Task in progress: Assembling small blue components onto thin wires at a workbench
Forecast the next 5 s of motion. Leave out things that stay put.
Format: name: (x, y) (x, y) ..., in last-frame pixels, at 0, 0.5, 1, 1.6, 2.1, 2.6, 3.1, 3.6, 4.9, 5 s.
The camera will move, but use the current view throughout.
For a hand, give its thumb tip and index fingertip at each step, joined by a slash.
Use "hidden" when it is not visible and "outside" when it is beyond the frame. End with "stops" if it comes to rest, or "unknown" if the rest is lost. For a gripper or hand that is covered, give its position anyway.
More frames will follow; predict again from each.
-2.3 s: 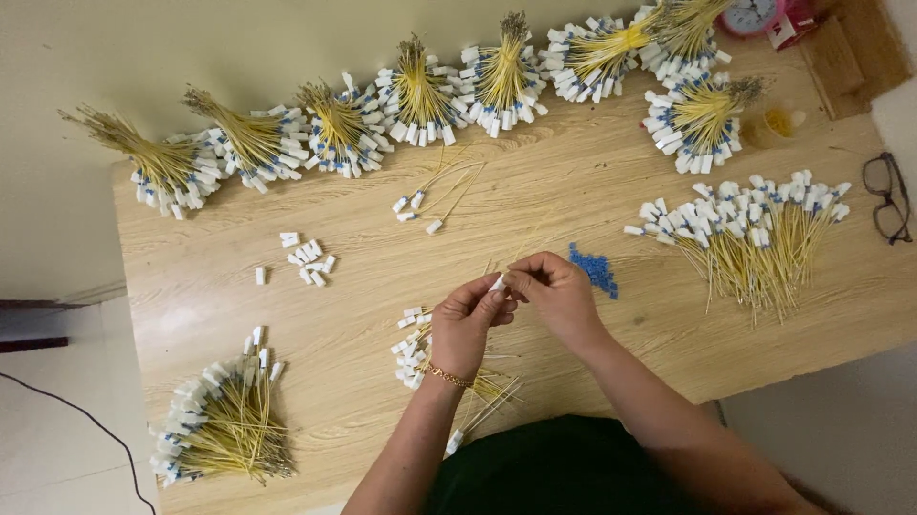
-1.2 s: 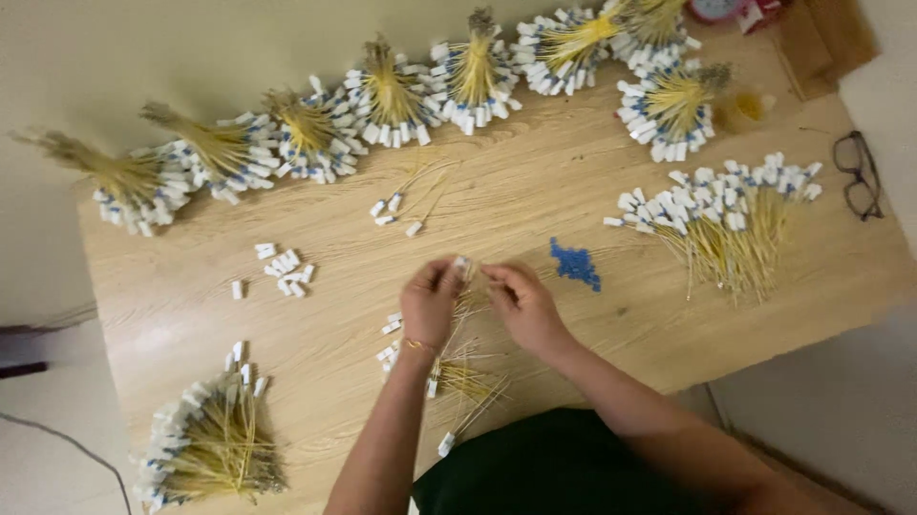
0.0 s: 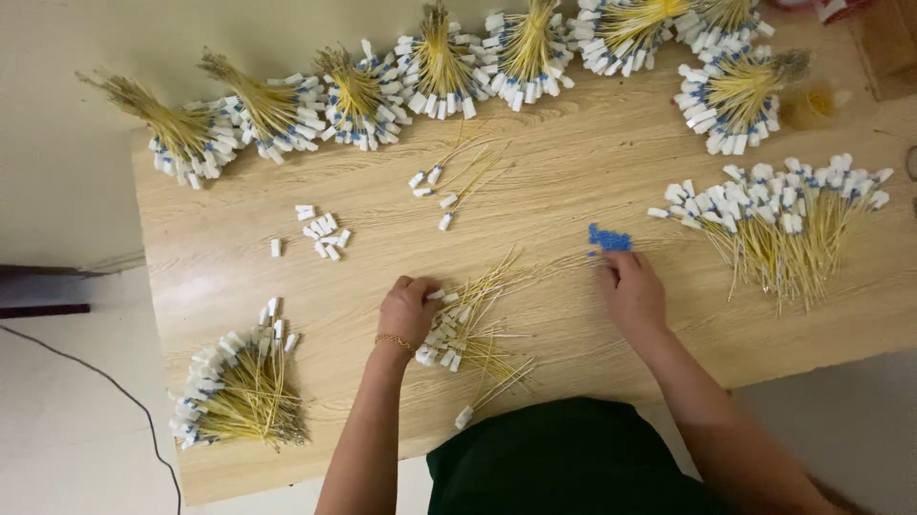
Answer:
yellow wire with white connector: (466, 285) (450, 267) (488, 267) (516, 255) (520, 256) (526, 251) (528, 250) (523, 246) (485, 204) (485, 204)
small blue plastic component: hidden hidden hidden (523, 264) (527, 265) (522, 260) (519, 258) (510, 248) (463, 222) (463, 222)
left hand: (441, 304)/(438, 288) (436, 257)/(440, 241) (472, 270)/(477, 254) (490, 264)/(497, 251) (495, 269)/(502, 256) (510, 276)/(509, 257) (511, 272)/(509, 253) (505, 253)/(507, 239) (459, 299)/(460, 289) (463, 297)/(461, 290)
right hand: (606, 269)/(607, 257) (621, 273)/(618, 264) (587, 254)/(591, 250) (521, 270)/(521, 255) (527, 270)/(526, 263) (520, 259)/(524, 257) (512, 262)/(515, 258) (515, 262)/(508, 246) (578, 234)/(588, 236) (566, 234)/(578, 234)

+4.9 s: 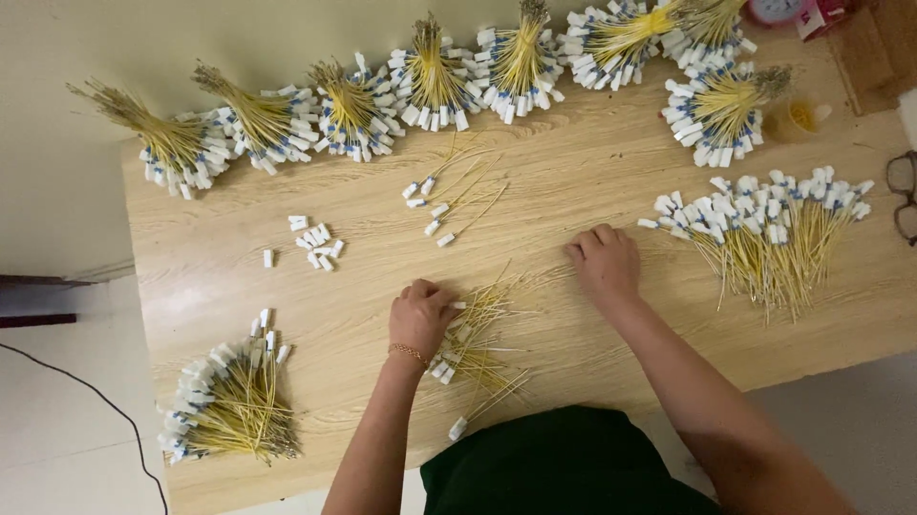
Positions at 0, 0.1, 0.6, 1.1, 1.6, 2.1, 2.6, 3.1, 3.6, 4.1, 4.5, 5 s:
yellow wire with white connector: (480, 296) (482, 293) (485, 290) (486, 293) (509, 259) (525, 248) (526, 248) (511, 252) (469, 200) stops
yellow wire with white connector: hidden hidden hidden hidden hidden hidden hidden hidden (530, 286) (520, 292) (519, 254) (515, 240)
left hand: (453, 310)/(454, 299) (457, 307)/(455, 300) (477, 296)/(476, 292) (471, 307)/(467, 298) (507, 292)/(495, 279) (512, 297)/(502, 285) (501, 286)/(497, 278) (493, 259)/(490, 254) (527, 302)/(511, 294) (524, 316)/(514, 311) (484, 270)/(477, 266) (477, 262)/(478, 248)
right hand: (571, 245)/(580, 247) (559, 245)/(571, 245) (516, 261)/(515, 260) (513, 271)/(514, 275) (499, 270)/(500, 277) (511, 268)/(512, 274) (510, 268)/(507, 272) (511, 272)/(506, 262) (585, 254)/(595, 251) (581, 250)/(588, 249) (577, 247)/(577, 230) (506, 271)/(506, 258)

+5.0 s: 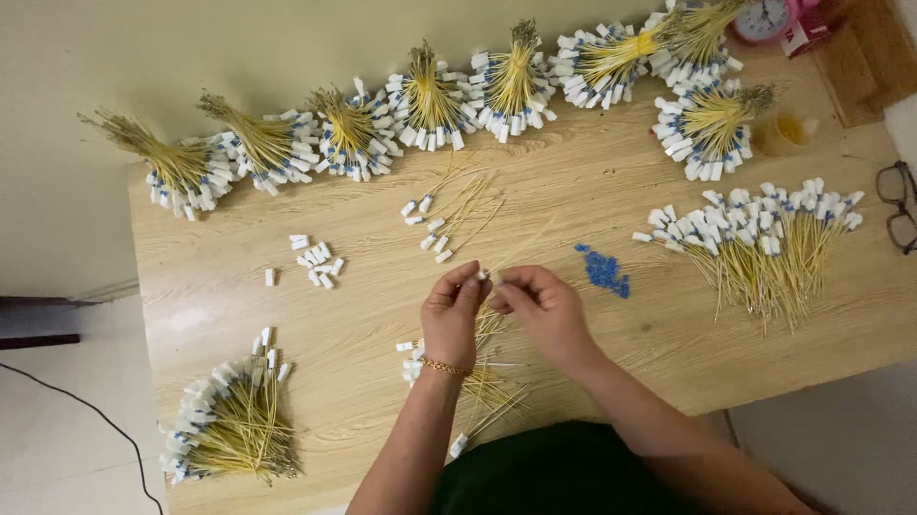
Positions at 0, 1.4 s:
left hand: (473, 279)/(474, 265) (495, 283)/(483, 273)

